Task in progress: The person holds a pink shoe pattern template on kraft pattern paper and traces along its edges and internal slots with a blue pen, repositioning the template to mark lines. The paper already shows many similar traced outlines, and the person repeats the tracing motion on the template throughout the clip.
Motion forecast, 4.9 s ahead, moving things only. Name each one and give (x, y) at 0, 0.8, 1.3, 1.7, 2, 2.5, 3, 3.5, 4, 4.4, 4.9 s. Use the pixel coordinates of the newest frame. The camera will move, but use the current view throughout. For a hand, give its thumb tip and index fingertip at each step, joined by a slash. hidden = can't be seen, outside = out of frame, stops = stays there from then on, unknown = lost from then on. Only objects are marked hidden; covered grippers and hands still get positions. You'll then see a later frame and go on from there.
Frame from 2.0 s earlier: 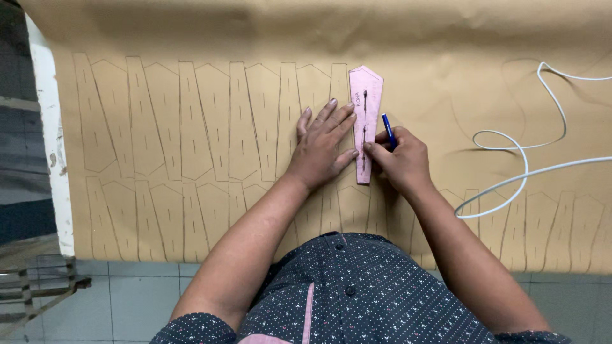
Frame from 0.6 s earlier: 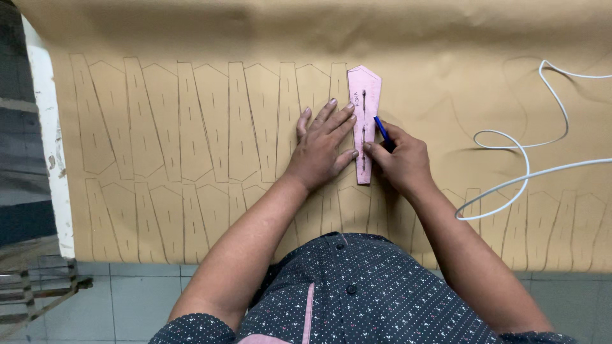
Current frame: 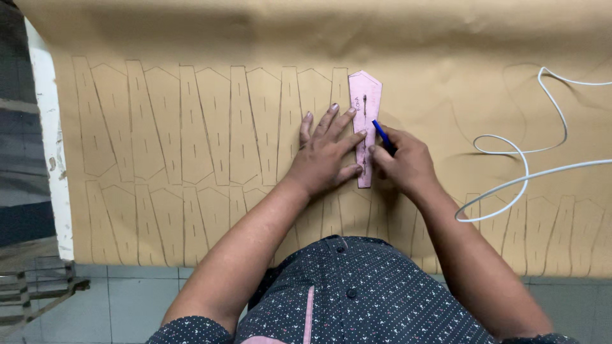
blue pen: (384, 138) (367, 79) (383, 56) (406, 74) (405, 99) (397, 198) (394, 200) (377, 160) (393, 111) (395, 124) (388, 159)
left hand: (359, 171)/(362, 135) (363, 166)/(364, 147) (363, 162)/(365, 148) (360, 160)/(364, 146) (359, 159)/(364, 145) (358, 166)/(362, 142) (359, 171)/(363, 118) (341, 129)/(360, 119) (359, 146)/(359, 121) stops
right hand: (373, 150)/(376, 132) (350, 86)/(363, 84) (369, 57)/(377, 55) (391, 73)/(398, 72) (393, 97)/(400, 94) (384, 197)/(389, 193) (380, 200)/(384, 195) (365, 157)/(368, 152) (381, 110)/(386, 102) (382, 124)/(387, 119) (377, 158)/(380, 153)

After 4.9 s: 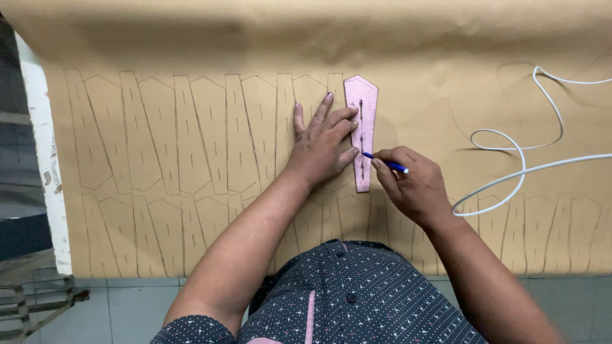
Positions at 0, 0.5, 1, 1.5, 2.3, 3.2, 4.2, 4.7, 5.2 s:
pink pattern template: (362, 129) (362, 130) (360, 129) (360, 129) (360, 129) (358, 126) (387, 134) stops
blue pen: (386, 162) (383, 189) (437, 204) (461, 222) (401, 162) (392, 156) (409, 156) stops
left hand: (355, 153)/(354, 126) (357, 161)/(353, 126) (332, 189)/(330, 158) (291, 234)/(279, 206) (325, 190)/(324, 176) (363, 152)/(338, 132) (369, 165)/(377, 128) (367, 165)/(373, 126) (368, 170)/(373, 127)
right hand: (375, 163)/(378, 158) (372, 187)/(376, 182) (433, 213)/(438, 194) (442, 236)/(461, 210) (394, 175)/(386, 162) (381, 164)/(371, 160) (396, 161)/(403, 148) (393, 160)/(400, 144) (392, 159)/(396, 139)

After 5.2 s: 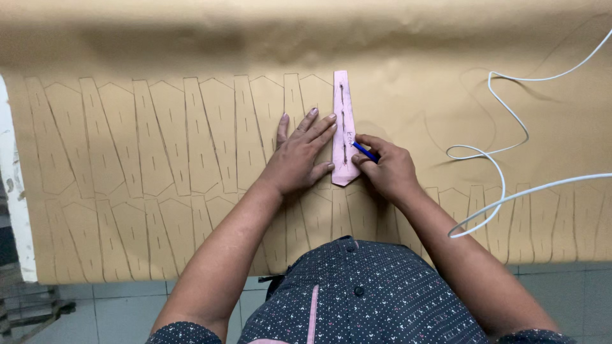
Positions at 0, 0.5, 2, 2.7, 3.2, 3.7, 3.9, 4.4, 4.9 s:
pink pattern template: (343, 132) (344, 132) (346, 117) (349, 127) (346, 132) (347, 132) (346, 132) (346, 127) (345, 132)
blue pen: (368, 153) (369, 154) (349, 57) (374, 98) (389, 179) (367, 196) (359, 195) (352, 145) (363, 162)
left hand: (332, 168)/(335, 126) (332, 168)/(335, 126) (349, 162)/(349, 141) (339, 161)/(345, 131) (337, 174)/(343, 126) (336, 163)/(341, 127) (329, 140)/(342, 127) (328, 136)/(339, 126) (336, 155)/(340, 128)
right hand: (354, 156)/(358, 137) (354, 156)/(358, 137) (334, 64)/(341, 61) (361, 99)/(367, 95) (378, 179)/(380, 175) (357, 201)/(359, 193) (349, 199)/(351, 192) (341, 148)/(345, 140) (351, 162)/(356, 156)

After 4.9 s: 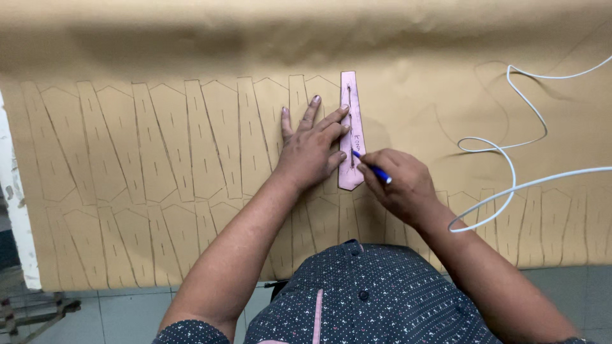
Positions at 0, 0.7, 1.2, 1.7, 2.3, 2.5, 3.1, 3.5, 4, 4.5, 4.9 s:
pink pattern template: (352, 135) (353, 135) (353, 134) (350, 134) (376, 146) (382, 124) (374, 127) stops
blue pen: (372, 167) (374, 141) (373, 101) (391, 145) (410, 146) (411, 137) (401, 139) (402, 138) (401, 137) stops
left hand: (343, 158)/(347, 130) (343, 158)/(345, 132) (343, 158)/(345, 132) (351, 167)/(334, 138) (361, 144)/(373, 133) (371, 152)/(366, 107) (366, 159)/(361, 119) (366, 160)/(361, 119) (368, 161)/(363, 118) (371, 174)/(364, 122) (371, 173)/(364, 123)
right hand: (360, 168)/(365, 161) (363, 141)/(366, 132) (361, 102)/(365, 94) (382, 146)/(373, 150) (396, 158)/(393, 158) (390, 145)/(394, 143) (380, 149)/(390, 143) (380, 148)/(389, 142) (380, 147)/(390, 142) (380, 148)/(390, 132) (380, 150)/(390, 132)

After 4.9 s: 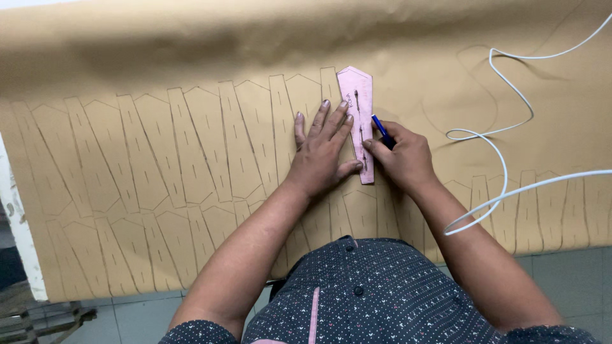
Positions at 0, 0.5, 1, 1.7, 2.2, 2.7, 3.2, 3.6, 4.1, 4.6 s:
blue pen: (384, 133) (381, 134) (390, 104) (355, 78) (370, 52) (400, 72) (400, 187) (395, 194) (375, 150) (384, 147)
left hand: (360, 167)/(350, 118) (358, 164)/(350, 118) (360, 167)/(360, 144) (366, 162)/(364, 144) (365, 160)/(364, 139) (363, 159)/(364, 140) (360, 167)/(362, 142) (358, 157)/(360, 129) (344, 127)/(358, 119) (355, 140)/(354, 127)
right hand: (367, 144)/(377, 126) (366, 143)/(373, 124) (376, 112)/(379, 105) (338, 86)/(348, 84) (354, 53)/(364, 51) (388, 69)/(394, 68) (390, 186)/(394, 182) (383, 197)/(386, 191) (364, 151)/(367, 143) (374, 146)/(377, 140)

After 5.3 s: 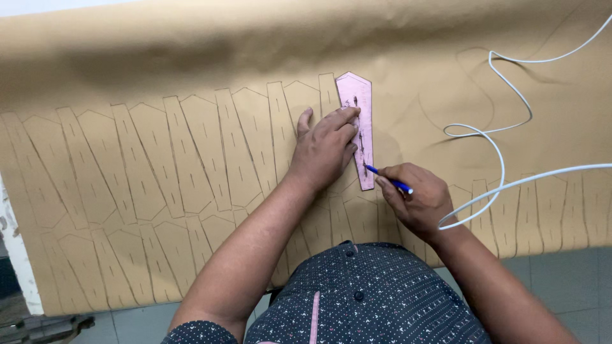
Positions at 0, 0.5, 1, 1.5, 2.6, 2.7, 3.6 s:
pink pattern template: (362, 126) (361, 126) (361, 126) (359, 127) (387, 130) stops
blue pen: (390, 180) (388, 118) (380, 125) (390, 125) (414, 122) (411, 123) (407, 125)
left hand: (354, 145)/(354, 134) (353, 149)/(352, 135) (355, 156)/(353, 131) (355, 162)/(345, 115) (374, 164)/(374, 118) stops
right hand: (379, 181)/(383, 177) (379, 119)/(381, 110) (371, 122)/(376, 118) (372, 131)/(371, 127) (396, 134)/(400, 117) (394, 135)/(397, 118) (391, 134)/(398, 125)

